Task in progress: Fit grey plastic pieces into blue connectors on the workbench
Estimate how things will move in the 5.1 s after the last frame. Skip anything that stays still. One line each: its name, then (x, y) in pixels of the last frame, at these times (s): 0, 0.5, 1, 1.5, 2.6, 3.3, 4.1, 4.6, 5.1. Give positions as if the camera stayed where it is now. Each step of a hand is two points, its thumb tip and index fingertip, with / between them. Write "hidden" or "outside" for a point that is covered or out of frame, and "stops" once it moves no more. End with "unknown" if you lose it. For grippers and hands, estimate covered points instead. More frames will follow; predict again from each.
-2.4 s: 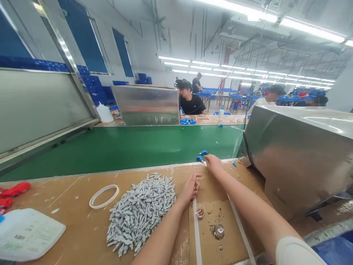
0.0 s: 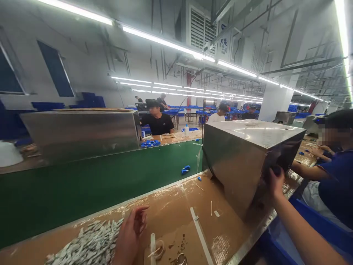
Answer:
blue plastic connector: hidden (128, 218) (90, 235) (133, 216) (170, 201) (162, 215) (164, 214) (167, 214) (167, 215)
small grey plastic piece: hidden hidden hidden hidden (179, 250) (180, 224) (179, 199) (174, 206) (174, 209)
left hand: (140, 207)/(146, 208) (118, 213)/(135, 204) (83, 225)/(87, 222) (144, 219)/(141, 208) (171, 206)/(174, 201) (170, 217)/(170, 211) (169, 217)/(171, 209) (171, 218)/(171, 213) (171, 218)/(171, 213)

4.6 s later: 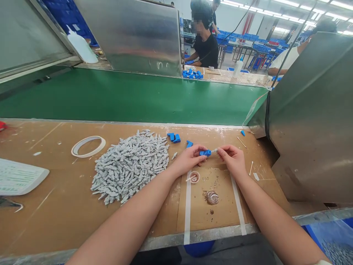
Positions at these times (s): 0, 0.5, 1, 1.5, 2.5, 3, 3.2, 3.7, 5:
blue plastic connector: (205, 153) (205, 153) (205, 153) (216, 142) (214, 140) stops
blue plastic connector: (189, 144) (189, 144) (189, 144) (190, 147) (179, 146) (171, 145) (182, 146) (193, 148) (198, 155)
small grey plastic piece: (215, 150) (213, 152) (212, 153) (222, 143) (219, 143) stops
small grey plastic piece: (174, 155) (174, 155) (174, 155) hidden hidden hidden (210, 156) (225, 185) (216, 157)
left hand: (208, 158)/(208, 152) (208, 158)/(208, 153) (207, 156)/(209, 153) (195, 148)/(199, 139) (177, 134)/(179, 143) (169, 131)/(173, 141) (177, 133)/(185, 145) (199, 148)/(198, 150) (199, 147)/(201, 155)
right hand: (218, 149)/(217, 152) (215, 150)/(216, 153) (213, 153)/(213, 155) (221, 142)/(220, 144) (194, 150)/(186, 149) (187, 152)/(186, 154) (210, 157)/(209, 159) (229, 188)/(224, 185) (219, 158)/(219, 157)

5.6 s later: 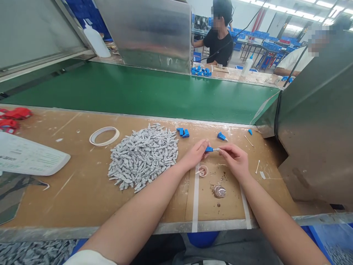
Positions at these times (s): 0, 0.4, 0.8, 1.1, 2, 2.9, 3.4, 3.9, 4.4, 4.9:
blue plastic connector: (209, 149) (209, 150) (208, 149) (207, 150) (208, 150) (218, 138) stops
blue plastic connector: (185, 133) (185, 133) (185, 133) (185, 133) (185, 133) (180, 122) (174, 119) (205, 140) (206, 142) (208, 148)
small grey plastic piece: (216, 149) (216, 151) (218, 151) (219, 152) (218, 152) hidden hidden (222, 143) stops
small grey plastic piece: hidden hidden hidden hidden hidden hidden hidden (224, 167) (221, 189) (223, 149)
left hand: (208, 140)/(209, 150) (209, 141)/(210, 150) (215, 151)/(214, 149) (215, 152)/(212, 150) (217, 154)/(213, 150) (182, 128)/(184, 120) (174, 121)/(174, 114) (210, 145)/(210, 136) (211, 147)/(209, 139) (213, 154)/(211, 147)
right hand: (220, 151)/(218, 150) (219, 151)/(217, 152) (222, 151)/(220, 152) (225, 152)/(221, 153) (220, 152)/(218, 154) (200, 150)/(197, 151) (181, 157)/(179, 155) (229, 168)/(225, 166) (232, 192)/(222, 194) (225, 153)/(222, 150)

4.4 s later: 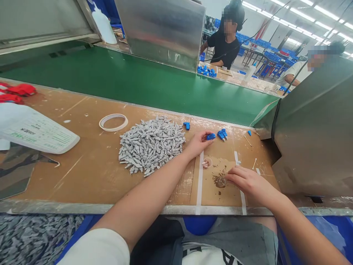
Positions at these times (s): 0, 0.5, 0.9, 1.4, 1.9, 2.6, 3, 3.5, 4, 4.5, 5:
blue plastic connector: (211, 137) (213, 143) (212, 144) (212, 140) (212, 145) (214, 145) (213, 145) (220, 137) stops
blue plastic connector: (187, 126) (187, 126) (187, 126) (187, 126) (187, 126) (187, 126) (187, 126) (191, 120) (195, 122) (199, 124) (212, 141)
small grey plastic piece: (223, 177) (227, 144) (224, 143) (226, 142) (223, 145) (221, 146) (220, 146) hidden hidden hidden hidden
small grey plastic piece: hidden hidden hidden hidden hidden hidden hidden hidden hidden (220, 142) (226, 175)
left hand: (216, 141)/(214, 135) (217, 148)/(215, 142) (218, 151)/(215, 144) (215, 142)/(218, 138) (217, 150)/(218, 147) (218, 148)/(218, 144) (216, 147)/(217, 141) (191, 121)/(192, 120) unknown
right hand: (233, 180)/(224, 182) (230, 146)/(227, 144) (227, 142)/(225, 144) (230, 141)/(226, 142) (226, 144)/(223, 146) (224, 145)/(219, 148) (224, 145)/(220, 149) (205, 142)/(206, 145) (187, 143)/(183, 141) (221, 140)/(218, 144) (233, 178)/(227, 178)

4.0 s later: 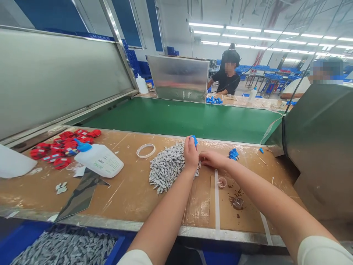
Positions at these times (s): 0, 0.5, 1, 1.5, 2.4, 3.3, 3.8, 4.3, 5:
blue plastic connector: (208, 144) (211, 146) (225, 160) (227, 161) (225, 161) (225, 165) (224, 166) (226, 167) (227, 169)
small grey plastic piece: hidden (231, 160) (242, 193) (248, 179) (238, 159) (233, 164) (232, 164) (231, 168) (233, 167)
right hand: (203, 164)/(199, 162) (232, 159)/(230, 162) (249, 196)/(244, 196) (251, 181)/(246, 181) (241, 160)/(239, 160) (241, 168)/(234, 164) (237, 167)/(233, 164) (232, 168)/(237, 175) (232, 166)/(239, 175)

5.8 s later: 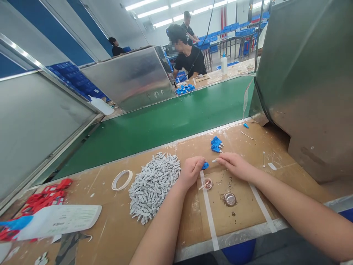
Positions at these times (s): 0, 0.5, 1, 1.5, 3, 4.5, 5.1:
small grey plastic piece: (215, 160) (216, 158) (217, 157) (213, 163) (213, 164) (216, 163) (210, 156)
left hand: (205, 157)/(204, 168) (208, 164)/(211, 159) (207, 161)/(207, 156) (202, 154)/(204, 163) (204, 156)/(207, 165) (215, 167)/(209, 170) (209, 161)/(207, 162)
right hand: (215, 160)/(225, 167) (220, 158)/(226, 165) (221, 157)/(223, 164) (217, 165)/(221, 168) (215, 162)/(223, 172) (214, 160)/(221, 170) (217, 153)/(219, 160)

